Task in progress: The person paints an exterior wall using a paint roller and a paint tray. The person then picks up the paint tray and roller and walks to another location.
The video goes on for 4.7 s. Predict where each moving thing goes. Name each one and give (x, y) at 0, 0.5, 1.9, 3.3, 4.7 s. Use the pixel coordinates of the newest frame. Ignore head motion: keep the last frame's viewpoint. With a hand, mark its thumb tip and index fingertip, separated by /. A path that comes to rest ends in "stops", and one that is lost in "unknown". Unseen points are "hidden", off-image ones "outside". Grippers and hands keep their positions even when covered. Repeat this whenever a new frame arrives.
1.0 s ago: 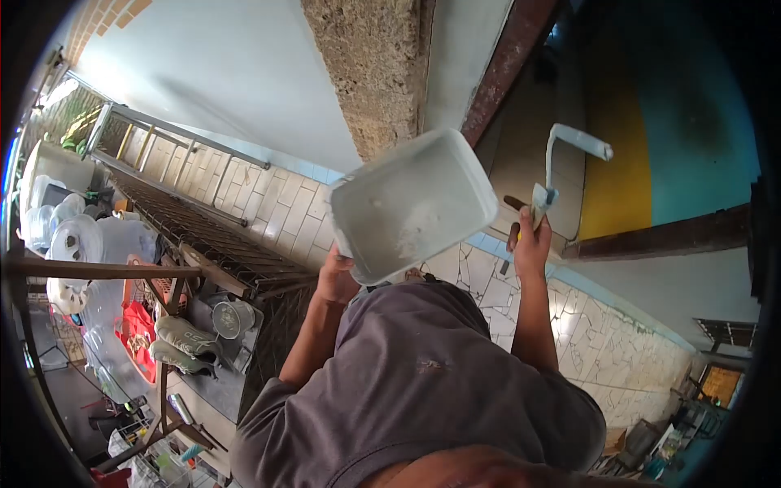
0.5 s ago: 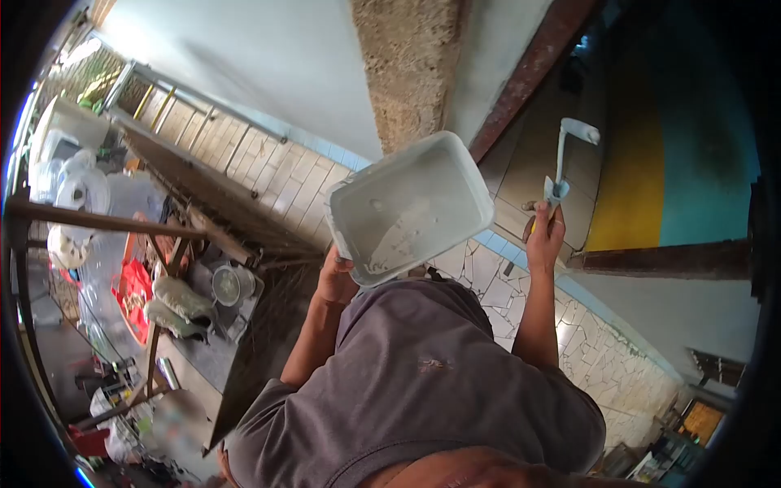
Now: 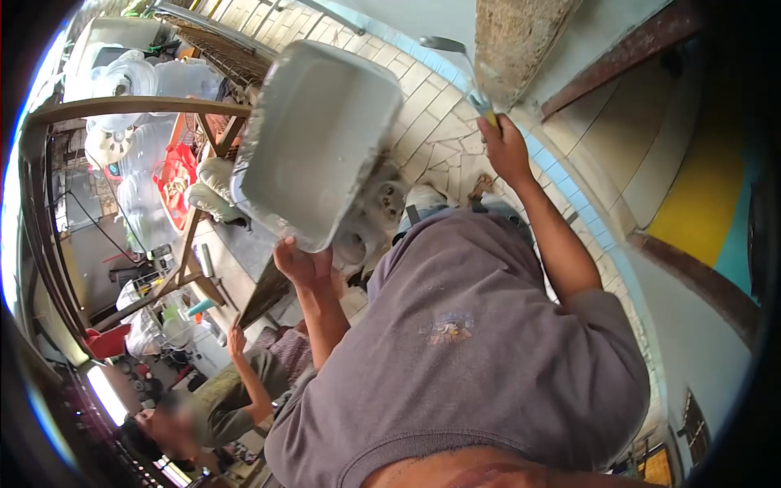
gray plastic paint tray: (317, 144) (249, 169) (204, 201) (214, 243) (226, 334)
paint roller with blue and yellow handle: (472, 85) (387, 117) (289, 168) (268, 173) (268, 173)
left hand: (288, 239)/(290, 201) (226, 248)/(228, 216) (195, 269)/(193, 239) (207, 305)/(208, 276) (233, 379)/(225, 353)
right hand: (482, 119)/(486, 129) (386, 145)/(403, 148) (302, 186)/(306, 172) (366, 233)/(373, 221) (461, 338)/(465, 339)

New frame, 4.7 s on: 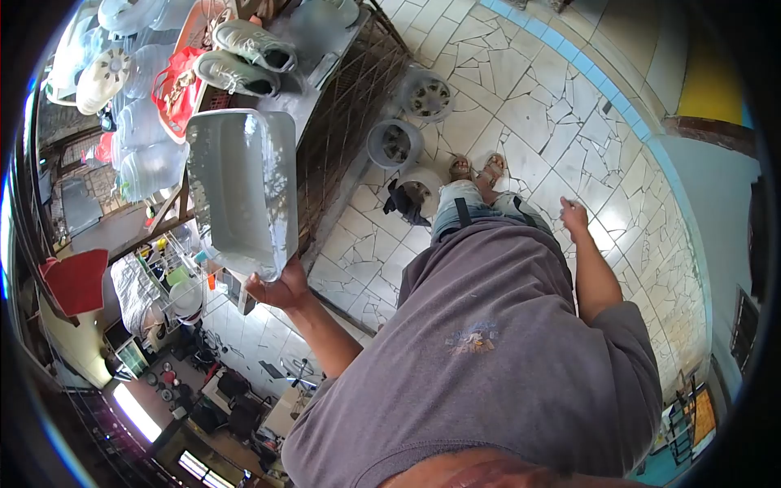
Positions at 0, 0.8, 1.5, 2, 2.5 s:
gray plastic paint tray: (242, 193) (181, 273) (251, 109) outside outside
left hand: (251, 280)/(238, 237) (207, 332)/(193, 305) (234, 216)/(229, 173) (359, 2)/outside outside
right hand: (559, 196)/(561, 202) (540, 182)/(546, 186) (560, 136)/(561, 144) (588, 77)/(589, 86) outside

